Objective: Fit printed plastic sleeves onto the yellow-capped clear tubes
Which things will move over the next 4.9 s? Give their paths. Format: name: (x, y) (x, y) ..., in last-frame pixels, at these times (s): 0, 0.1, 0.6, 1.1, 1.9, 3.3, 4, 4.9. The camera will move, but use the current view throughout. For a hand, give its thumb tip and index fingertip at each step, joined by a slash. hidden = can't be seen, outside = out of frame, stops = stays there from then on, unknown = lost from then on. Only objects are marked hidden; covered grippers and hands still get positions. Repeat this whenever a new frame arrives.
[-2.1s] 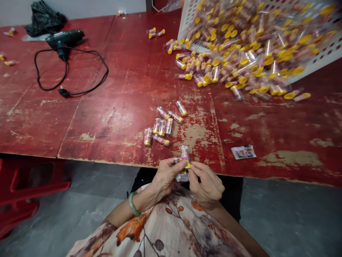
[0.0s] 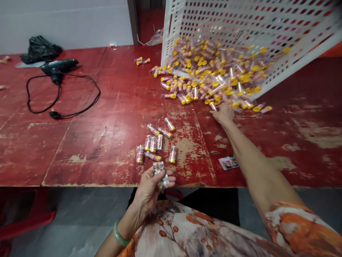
stack of printed plastic sleeves: (160, 173) (158, 173) (166, 178) (174, 188) (170, 180) (168, 185) (165, 184) (153, 166)
yellow-capped clear tube: (213, 107) (210, 112) (193, 176) (183, 178) (201, 203) (181, 187) (178, 186) (170, 154)
left hand: (167, 170)/(165, 168) (166, 171)/(163, 168) (169, 174)/(169, 174) (176, 180)/(177, 178) (172, 175)/(171, 175) (181, 186)/(181, 181) (176, 183)/(179, 182) (153, 164)/(160, 170)
right hand: (211, 110)/(212, 110) (209, 113)/(211, 114) (197, 176)/(189, 169) (179, 181)/(181, 173) (204, 202)/(206, 194) (183, 195)/(185, 183) (177, 194)/(175, 169) (182, 96)/(187, 96)

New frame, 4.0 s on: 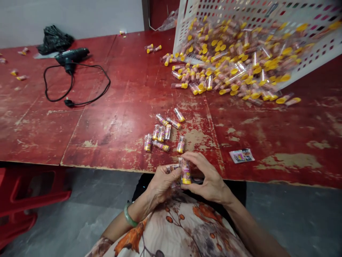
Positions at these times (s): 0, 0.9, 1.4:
stack of printed plastic sleeves: (172, 170) (161, 153) (166, 155)
yellow-capped clear tube: (185, 171) (178, 143) (178, 143)
left hand: (183, 170)/(186, 169) (161, 151)/(167, 158) (169, 154)/(168, 153)
right hand: (183, 180)/(183, 156) (194, 84)/(200, 85) (200, 97)/(206, 96)

